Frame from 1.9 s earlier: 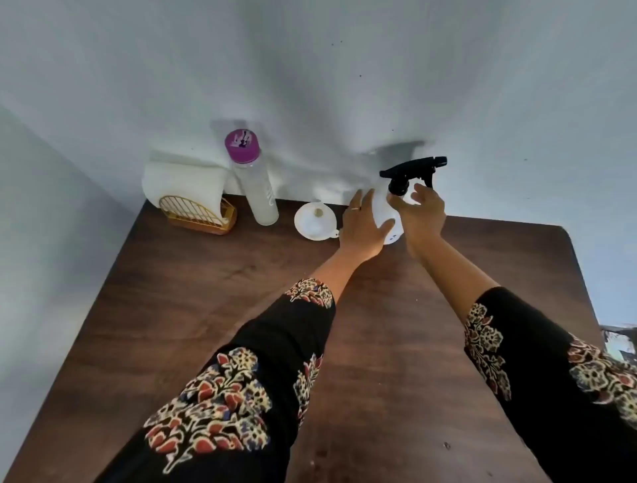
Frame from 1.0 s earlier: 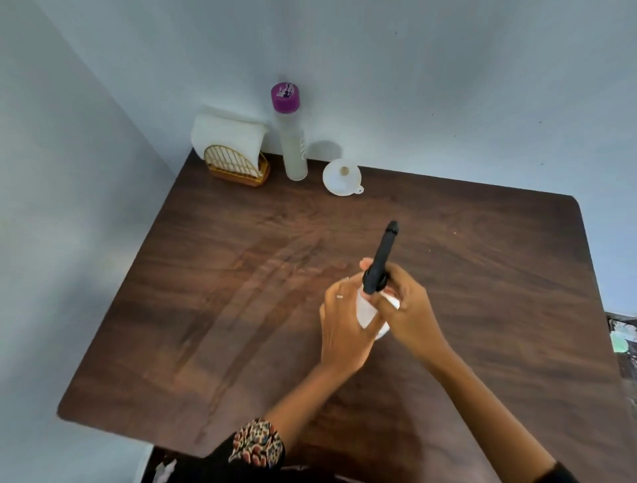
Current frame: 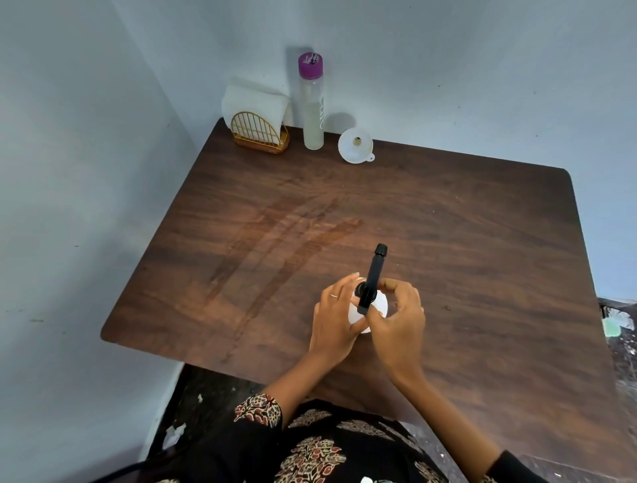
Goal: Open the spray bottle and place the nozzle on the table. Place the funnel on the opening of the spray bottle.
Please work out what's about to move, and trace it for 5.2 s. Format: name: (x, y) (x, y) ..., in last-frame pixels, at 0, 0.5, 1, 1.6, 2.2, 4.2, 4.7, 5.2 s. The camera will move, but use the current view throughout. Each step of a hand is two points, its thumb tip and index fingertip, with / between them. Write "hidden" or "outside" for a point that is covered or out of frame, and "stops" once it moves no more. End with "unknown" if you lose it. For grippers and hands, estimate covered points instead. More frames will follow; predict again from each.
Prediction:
white spray bottle body: (367, 309) (368, 310) (365, 311) (362, 311) (365, 311) (365, 305) (352, 303) (350, 304)
black spray nozzle with tube: (371, 281) (371, 281) (364, 280) (365, 280) (363, 279) hidden (417, 229) (380, 248)
left hand: (381, 306)/(363, 276) (379, 307)/(364, 277) (379, 307)/(359, 282) (375, 307)/(361, 281) (378, 306)/(361, 280) (380, 309)/(365, 278) (365, 306)/(352, 278) (362, 305)/(348, 275)
right hand: (363, 302)/(371, 286) (356, 300)/(367, 285) (355, 306)/(358, 282) (346, 301)/(363, 277) (355, 305)/(360, 264) unknown

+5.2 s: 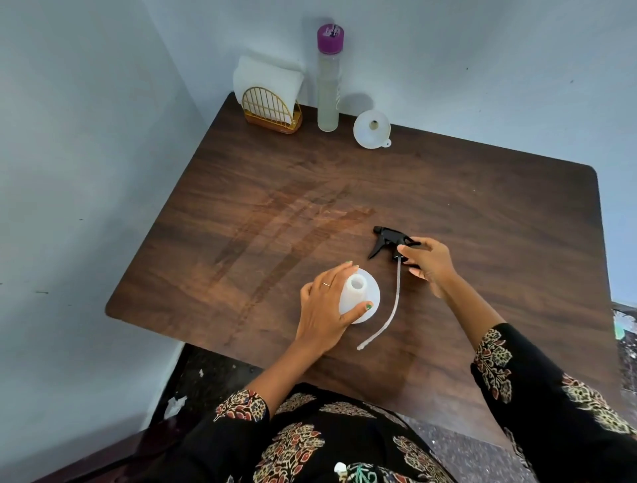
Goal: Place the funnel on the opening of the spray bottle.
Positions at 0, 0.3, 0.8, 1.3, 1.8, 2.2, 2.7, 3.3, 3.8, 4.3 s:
white funnel: (371, 129) (371, 129) (371, 129) (371, 129) (371, 127) (376, 141) (379, 224) (365, 260) (368, 272) (369, 271)
left hand: (371, 298)/(357, 266) (371, 299)/(357, 265) (334, 289)/(329, 263) (353, 163)/(342, 146) (358, 147)/(352, 122) (350, 166)/(354, 128) (364, 295)/(363, 256) (362, 286)/(355, 266) (366, 294)/(356, 263) (315, 241)/(314, 203)
right hand: (398, 248)/(404, 239) (396, 248)/(407, 240) (445, 237)/(438, 237) (407, 165)/(410, 154) (387, 139)/(386, 117) (399, 140)/(397, 120) (411, 212)/(396, 189) (393, 241)/(377, 222) (372, 254)/(372, 225) (418, 190)/(406, 182)

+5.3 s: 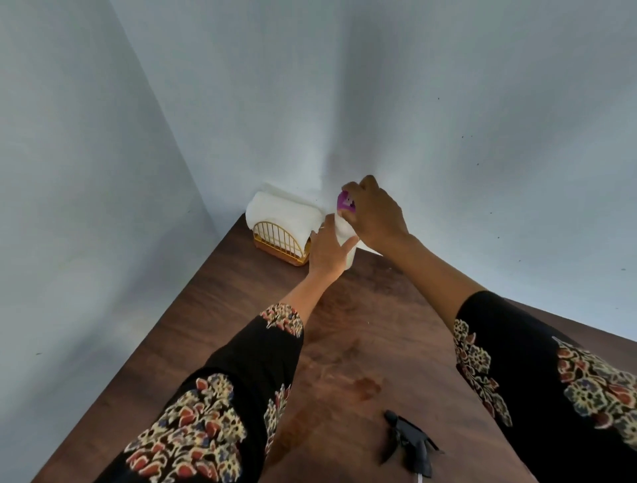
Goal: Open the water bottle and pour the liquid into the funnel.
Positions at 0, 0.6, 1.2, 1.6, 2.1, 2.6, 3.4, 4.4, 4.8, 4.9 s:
clear water bottle: (345, 237) (330, 376) (297, 447) (302, 455) (310, 448) (315, 456) (345, 428) (354, 439) (379, 440) (391, 437)
purple bottle cap: (346, 202) (342, 323) outside outside outside outside outside outside outside outside
left hand: (359, 235)/(337, 221) (358, 394)/(328, 330) outside/(293, 399) outside/(298, 398) outside/(306, 395) outside/(312, 399) outside/(340, 390) outside/(353, 418) outside/(378, 414) outside/(390, 406)
right hand: (341, 209)/(346, 186) (295, 353)/(326, 280) outside/(232, 410) outside/(269, 393) outside/(263, 428) outside/(265, 424) outside outside outside/(486, 430) outside/(442, 409)

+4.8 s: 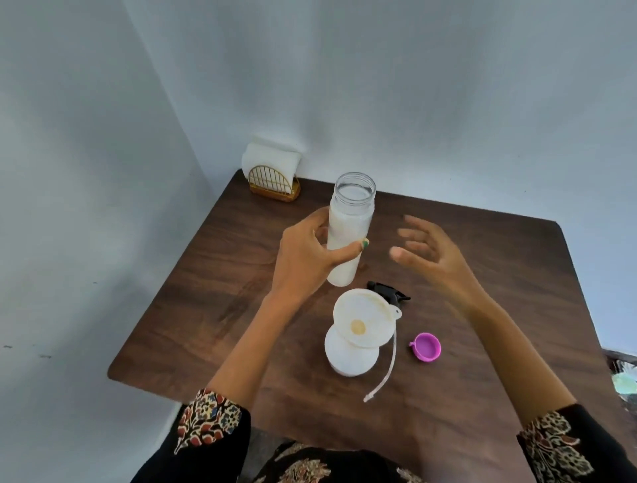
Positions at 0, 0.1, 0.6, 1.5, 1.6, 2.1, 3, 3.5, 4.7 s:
clear water bottle: (348, 232) (354, 227) (377, 224) (419, 269) (420, 268) (420, 267) (422, 268) stops
left hand: (364, 240)/(345, 212) (372, 234)/(350, 205) (369, 250)/(352, 215) (344, 294)/(345, 295) stops
right hand: (396, 254)/(407, 220) (366, 243)/(375, 193) (355, 231)/(369, 196) (404, 292)/(394, 259) (406, 291)/(394, 258) (406, 295)/(392, 260) (408, 295)/(393, 260) (415, 293)/(396, 260) (415, 292)/(398, 259)

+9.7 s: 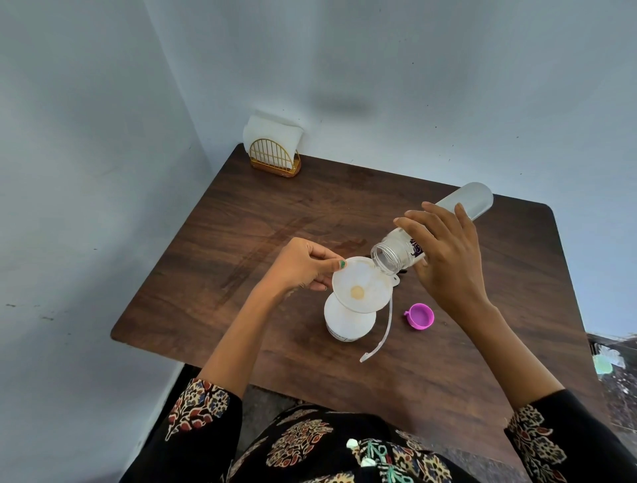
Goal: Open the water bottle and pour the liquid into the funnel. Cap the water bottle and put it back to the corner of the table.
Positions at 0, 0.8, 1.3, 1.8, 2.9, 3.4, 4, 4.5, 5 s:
clear water bottle: (432, 227) (433, 227) (433, 227) (432, 227) (435, 228) (436, 231) (434, 232) (414, 241) (420, 181)
left hand: (344, 261)/(346, 261) (342, 263)/(345, 262) (343, 263)/(345, 262) (343, 263)/(345, 262) (344, 265)/(345, 263) (344, 264)/(345, 264) (344, 265)/(345, 263) (346, 259)/(346, 259) (407, 224)/(392, 176)
right hand: (424, 252)/(402, 218) (423, 252)/(401, 218) (421, 252)/(400, 219) (421, 253)/(400, 219) (423, 252)/(403, 221) (422, 257)/(404, 224) (420, 259)/(401, 224) (397, 256)/(403, 217) (392, 170)/(417, 142)

